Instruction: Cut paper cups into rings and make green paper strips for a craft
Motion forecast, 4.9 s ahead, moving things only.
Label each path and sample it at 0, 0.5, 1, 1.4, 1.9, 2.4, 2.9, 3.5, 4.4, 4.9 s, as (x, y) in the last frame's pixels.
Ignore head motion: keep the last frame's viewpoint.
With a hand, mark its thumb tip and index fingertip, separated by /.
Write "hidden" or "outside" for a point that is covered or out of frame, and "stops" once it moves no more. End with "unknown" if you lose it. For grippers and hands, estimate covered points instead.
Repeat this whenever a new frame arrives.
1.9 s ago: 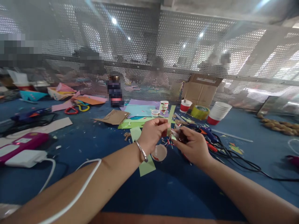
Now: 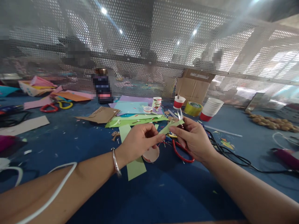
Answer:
red-handled scissors: (180, 137) (182, 137) (182, 138) (187, 138) (179, 135) stops
left hand: (167, 136)/(157, 140) (167, 131)/(159, 137) (168, 138)/(159, 143) (164, 132)/(156, 138) (161, 132)/(155, 137) (165, 129)/(160, 132) (171, 143)/(163, 147) (168, 150)/(167, 145) (171, 142)/(165, 143) (171, 143)/(164, 147)
right hand: (170, 128)/(173, 125) (171, 126)/(177, 126) (170, 127)/(175, 126) (180, 119)/(182, 123) (166, 126)/(172, 134) (168, 127)/(174, 132) (167, 132)/(173, 132) (169, 133)/(175, 133) (166, 135)/(171, 136) (166, 136)/(172, 137)

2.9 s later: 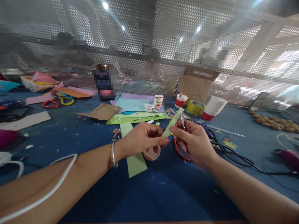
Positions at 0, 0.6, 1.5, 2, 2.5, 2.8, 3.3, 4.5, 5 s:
red-handled scissors: (182, 134) (183, 135) (181, 136) (181, 136) (181, 137) (179, 143) hidden (181, 135) (181, 135)
narrow green paper strip: (171, 124) (173, 126) (170, 129) (170, 128) (167, 125) (164, 121) (167, 131) (166, 134) (163, 134)
left hand: (172, 141)/(164, 145) (169, 148)/(168, 143) (173, 140)/(167, 141) (173, 141)/(165, 145) (170, 134)/(163, 136) (167, 131)/(159, 132) (168, 138)/(160, 140) (171, 139)/(161, 140) (169, 134)/(161, 138)
right hand: (169, 130)/(175, 130) (170, 131)/(177, 131) (167, 133)/(173, 134) (167, 134)/(174, 135) (167, 131)/(173, 137) (167, 132)/(167, 143) (168, 134)/(170, 152) (168, 133)/(171, 135) (167, 135)/(173, 138)

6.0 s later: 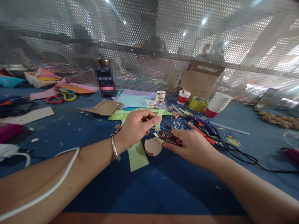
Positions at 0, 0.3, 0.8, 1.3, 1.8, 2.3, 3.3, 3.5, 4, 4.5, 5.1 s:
red-handled scissors: (174, 139) (174, 140) (170, 142) (169, 142) (170, 142) (175, 138) (182, 135) stops
narrow green paper strip: (158, 122) (158, 122) (161, 124) (162, 126) (162, 126) (160, 122) (165, 125) (166, 127) (170, 133) (167, 129) (166, 125)
left hand: (163, 119)/(158, 125) (161, 118)/(157, 124) (166, 122)/(162, 129) (166, 123)/(162, 129) (166, 125)/(163, 129) (165, 122)/(159, 124) (171, 128)/(165, 130) (173, 126)/(168, 130) (177, 132)/(171, 135) (174, 127)/(169, 132) (171, 127)/(169, 131)
right hand: (163, 143)/(177, 145) (164, 143)/(178, 145) (162, 145)/(175, 146) (164, 143)/(175, 148) (164, 143)/(173, 148) (165, 142)/(180, 146) (168, 133)/(182, 140) (169, 131)/(181, 139) (169, 131)/(178, 142) (171, 129)/(179, 142) (169, 133)/(186, 141)

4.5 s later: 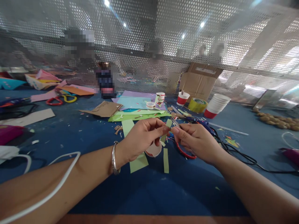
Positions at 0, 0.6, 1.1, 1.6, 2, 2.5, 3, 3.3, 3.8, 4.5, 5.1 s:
red-handled scissors: (181, 136) (181, 136) (179, 137) (180, 136) (181, 136) (181, 135) (179, 136) (179, 136) (181, 136) (179, 138) (175, 146)
narrow green paper strip: (166, 130) (165, 126) (167, 129) (166, 127) (166, 124) (164, 122) (158, 127) (158, 127) (163, 127) (159, 123) (153, 116)
left hand: (173, 128)/(168, 134) (170, 129)/(168, 132) (168, 132)/(168, 134) (167, 128)/(166, 133) (169, 125)/(168, 129) (167, 123)/(164, 128) (168, 130)/(165, 133) (168, 131)/(166, 134) (167, 128)/(166, 131) (160, 116)/(157, 126) (157, 115)/(156, 120)
right hand: (170, 130)/(178, 143) (169, 134)/(185, 142) (169, 134)/(184, 144) (171, 130)/(181, 143) (169, 132)/(182, 142) (171, 128)/(186, 137) (167, 136)/(186, 143) (168, 135)/(185, 144) (170, 131)/(186, 140) (167, 140)/(183, 145) (170, 149)/(179, 151)

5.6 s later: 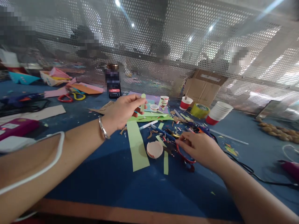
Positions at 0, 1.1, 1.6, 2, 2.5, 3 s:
red-handled scissors: (183, 156) (176, 149) stops
narrow green paper strip: (143, 103) hidden hidden (166, 146) (158, 159) (152, 171)
blue pen: (170, 134) hidden (168, 125) (181, 130) (189, 139) (191, 149)
left hand: (147, 98)/(145, 104) (150, 122)/(148, 125) (153, 126)/(153, 129) (164, 146)/(163, 153) (152, 177)/(154, 184) (147, 172)/(151, 169)
right hand: (178, 140)/(181, 145) (169, 136)/(170, 137) (168, 125)/(169, 126) (184, 123)/(180, 129) (192, 132)/(188, 136) (192, 144)/(188, 147)

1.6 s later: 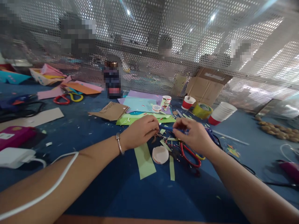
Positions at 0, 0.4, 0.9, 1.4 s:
narrow green paper strip: hidden (175, 156) (166, 168) (159, 178)
blue pen: (175, 130) (191, 140) (198, 147) (201, 159)
left hand: (159, 131)/(158, 134) (174, 156)/(172, 163) (161, 186)/(163, 192) (155, 180)/(158, 175)
right hand: (174, 130)/(175, 131) (194, 131)/(188, 136) (202, 140)/(196, 143) (201, 154)/(196, 155)

